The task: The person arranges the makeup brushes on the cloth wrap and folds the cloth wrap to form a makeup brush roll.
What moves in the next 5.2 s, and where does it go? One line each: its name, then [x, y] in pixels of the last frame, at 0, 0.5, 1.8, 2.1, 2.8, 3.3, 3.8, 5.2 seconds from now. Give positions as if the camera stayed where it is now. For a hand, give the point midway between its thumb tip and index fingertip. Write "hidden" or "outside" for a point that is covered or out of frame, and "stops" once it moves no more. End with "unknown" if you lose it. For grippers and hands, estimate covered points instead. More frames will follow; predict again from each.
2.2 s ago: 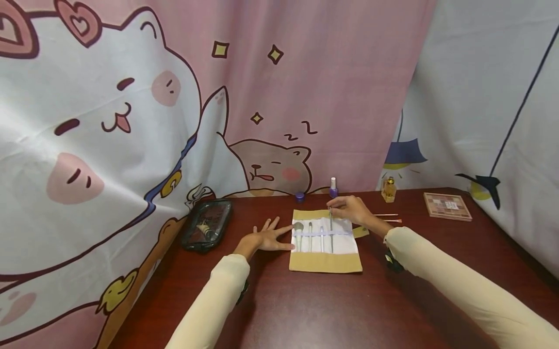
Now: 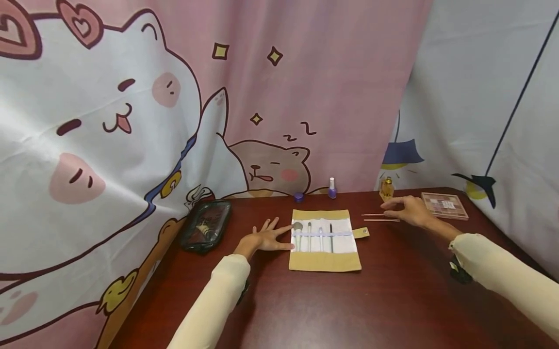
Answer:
pink makeup brush with red tip: [382, 220] [381, 220] [382, 210] [371, 209] [346, 213] [341, 217] [338, 222] [342, 241]
right hand: [391, 211] [401, 220] [398, 199] [384, 196] [353, 200] [346, 205] [341, 209] [345, 235]

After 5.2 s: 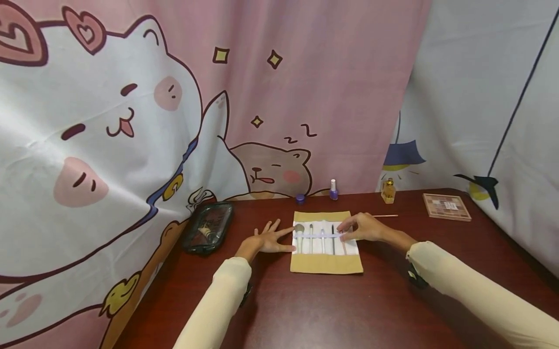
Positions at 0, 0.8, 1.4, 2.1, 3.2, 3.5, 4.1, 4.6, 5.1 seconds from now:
thin pink makeup brush: [383, 215] [383, 215] [383, 215] [383, 215] [381, 214] [381, 214] [378, 210] [366, 213] [355, 215]
right hand: [346, 236] [352, 228] [371, 216] [391, 210] [399, 215] [399, 212] [390, 195] [372, 199] [360, 202]

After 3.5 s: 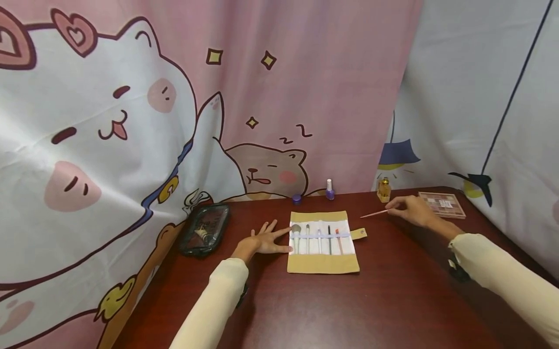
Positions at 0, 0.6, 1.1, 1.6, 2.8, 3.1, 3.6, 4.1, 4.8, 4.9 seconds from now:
thin pink makeup brush: [376, 213] [373, 209] [362, 213] [350, 215] [345, 230] [345, 236] [347, 241] stops
right hand: [395, 211] [385, 194] [368, 198] [356, 201] [348, 216] [348, 222] [350, 232] stops

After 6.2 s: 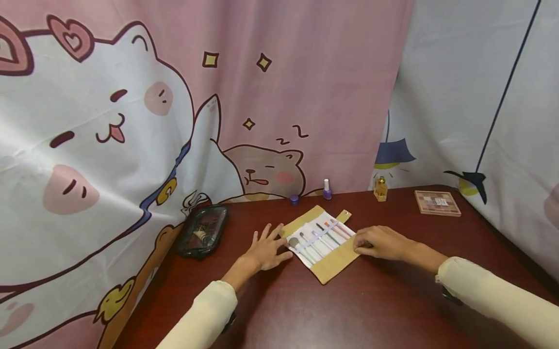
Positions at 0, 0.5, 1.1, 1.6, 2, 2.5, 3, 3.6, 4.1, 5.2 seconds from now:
yellow cloth brush wrap with white lining: [321, 242] [329, 245] [328, 245] [330, 252] [332, 254] [331, 254] [331, 253] [329, 250] stops
pink makeup brush with red tip: [335, 231] [330, 228] [330, 229] [330, 238] [331, 245] [332, 247] hidden hidden hidden hidden
thin pink makeup brush: [342, 228] [330, 223] [330, 224] [329, 239] [331, 240] [331, 241] hidden hidden hidden hidden
left hand: [297, 252] [313, 274] [305, 268] [305, 248] [305, 252] [317, 268] [311, 255] [310, 243] [320, 231] [330, 236]
right hand: [362, 252] [364, 235] [362, 267] [364, 246] [360, 245] [357, 257] [355, 252] [346, 239] [331, 243] [333, 243]

